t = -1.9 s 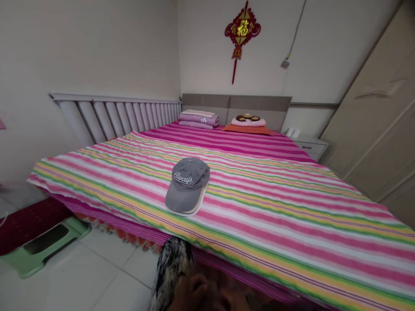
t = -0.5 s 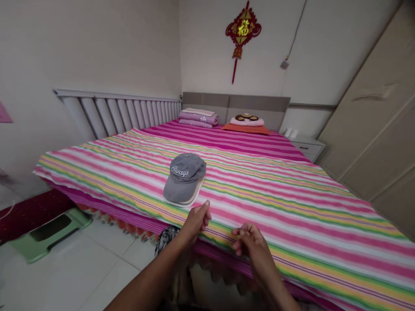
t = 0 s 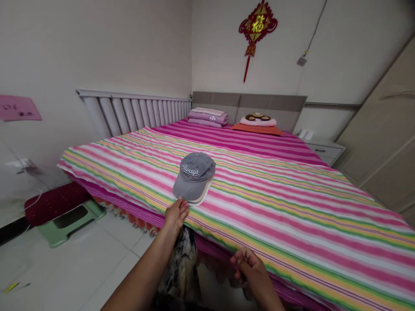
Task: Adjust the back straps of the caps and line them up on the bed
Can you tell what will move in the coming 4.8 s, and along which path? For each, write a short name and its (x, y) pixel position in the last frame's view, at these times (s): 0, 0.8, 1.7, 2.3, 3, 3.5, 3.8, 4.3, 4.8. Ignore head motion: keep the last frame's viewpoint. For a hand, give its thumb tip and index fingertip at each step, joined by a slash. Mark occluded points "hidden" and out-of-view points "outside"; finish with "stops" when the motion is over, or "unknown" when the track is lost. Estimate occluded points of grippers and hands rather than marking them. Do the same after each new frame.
gray "Always" baseball cap: (194, 174) (194, 173) (194, 163) (236, 234) (251, 266) (250, 266) (246, 280) (233, 288) (229, 287)
left hand: (182, 198)/(182, 200) (179, 195)/(178, 198) (191, 191)/(188, 182) (213, 273)/(219, 256) (211, 232)/(219, 231) (217, 234)/(224, 228) (221, 232)/(224, 230) (227, 235)/(227, 234) (228, 238)/(229, 240)
right hand: (235, 256)/(236, 259) (229, 272)/(230, 274) (224, 266)/(227, 270) (272, 228)/(257, 224) (286, 261)/(282, 253) (295, 260)/(291, 245) (286, 263)/(281, 255) (277, 275)/(265, 251) (254, 247)/(249, 248)

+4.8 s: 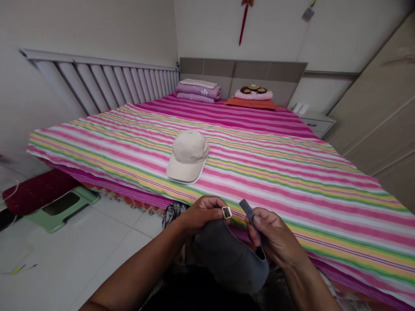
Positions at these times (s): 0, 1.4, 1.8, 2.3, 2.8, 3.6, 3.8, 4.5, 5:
gray "Always" baseball cap: (228, 256) (229, 257) (228, 260) (223, 262) (224, 258) (232, 236) (233, 229) (230, 232) (234, 235)
left hand: (226, 212)/(227, 214) (231, 214)/(229, 211) (230, 217)/(229, 213) (229, 220)/(229, 215) (232, 215)/(224, 220) (231, 201)/(226, 206) (230, 198)/(231, 199) (233, 208)/(233, 207) (234, 207)/(232, 208)
right hand: (252, 218)/(247, 219) (239, 215)/(238, 223) (237, 212)/(236, 223) (232, 212)/(229, 211) (228, 224)/(226, 215) (235, 212)/(236, 211) (239, 199)/(241, 202) (239, 197)/(240, 201) (240, 194)/(238, 195)

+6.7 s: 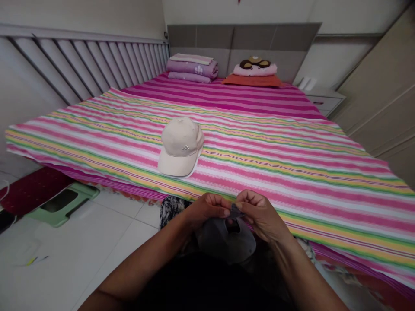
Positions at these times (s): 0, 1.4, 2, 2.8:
gray "Always" baseball cap: (226, 240) (224, 239) (219, 233) (228, 237)
left hand: (229, 214)/(231, 211) (227, 209)/(228, 209) (227, 204)/(224, 205) (224, 195)/(233, 197)
right hand: (235, 202)/(240, 203) (235, 211)/(236, 194) (231, 206)/(230, 206) (245, 204)/(244, 212)

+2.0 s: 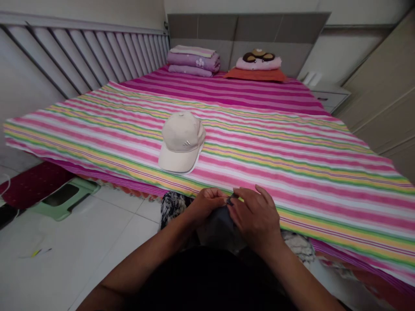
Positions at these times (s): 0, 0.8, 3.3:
gray "Always" baseball cap: (220, 230) (230, 234) hidden
left hand: (229, 200)/(225, 201) (226, 191)/(236, 193) unknown
right hand: (233, 203)/(231, 203) (248, 201)/(247, 209) unknown

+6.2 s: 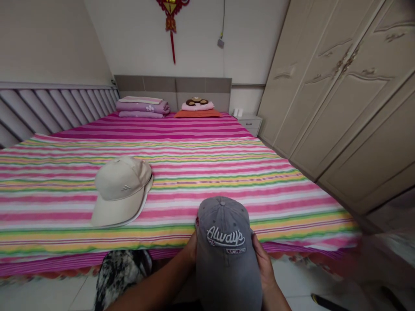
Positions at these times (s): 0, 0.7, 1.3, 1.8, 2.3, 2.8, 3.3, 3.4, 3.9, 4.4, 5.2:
gray "Always" baseball cap: (227, 246) (243, 219) (250, 184) stops
beige baseball cap: (122, 190) (122, 190) (122, 190) (122, 190) (122, 190) (122, 190) (120, 188) (119, 186) (146, 188) (177, 236) (184, 264)
left hand: (210, 221)/(221, 222) (215, 192)/(225, 191) (231, 172)/(237, 173) (230, 176)/(234, 178) (186, 206)/(185, 203) (120, 222)/(121, 227) (108, 218)/(105, 221) (107, 214)/(103, 215) (140, 238)/(143, 223) (141, 231)/(156, 232) (141, 238)/(149, 228)
right hand: (250, 233)/(234, 230) (262, 203)/(248, 202) (263, 174)/(258, 176) (265, 179)/(263, 183) (234, 245)/(231, 240) (208, 258)/(206, 261) (198, 265)/(199, 275) (197, 265)/(200, 277) (187, 235)/(181, 229) (194, 216)/(187, 208) (215, 240)/(209, 236)

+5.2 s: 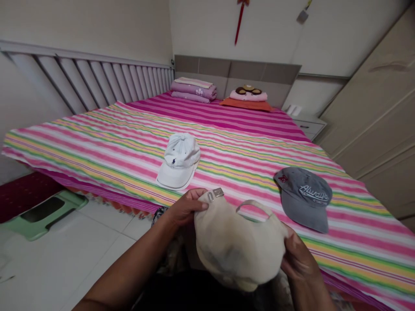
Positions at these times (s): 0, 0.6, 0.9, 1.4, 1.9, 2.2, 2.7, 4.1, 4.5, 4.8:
beige baseball cap: (239, 243) (224, 248) (219, 251) (216, 258) (217, 260) (219, 263) (220, 261) (224, 255) (219, 255) (218, 255)
left hand: (209, 206)/(211, 200) (218, 208)/(218, 202) (224, 214)/(225, 209) (222, 217)/(224, 213) (223, 217)/(225, 217) (229, 222)/(231, 221) (232, 221)/(232, 221) (235, 219)/(237, 215) (235, 218)/(235, 216) (233, 219)/(231, 209)
right hand: (282, 237)/(265, 229) (282, 244)/(274, 245) (293, 229)/(276, 233) (253, 234)/(250, 238) (245, 235)/(244, 238) (247, 234)/(243, 237) (246, 227)/(249, 241) (244, 222)/(244, 231) (240, 223)/(244, 232) (238, 223)/(241, 232)

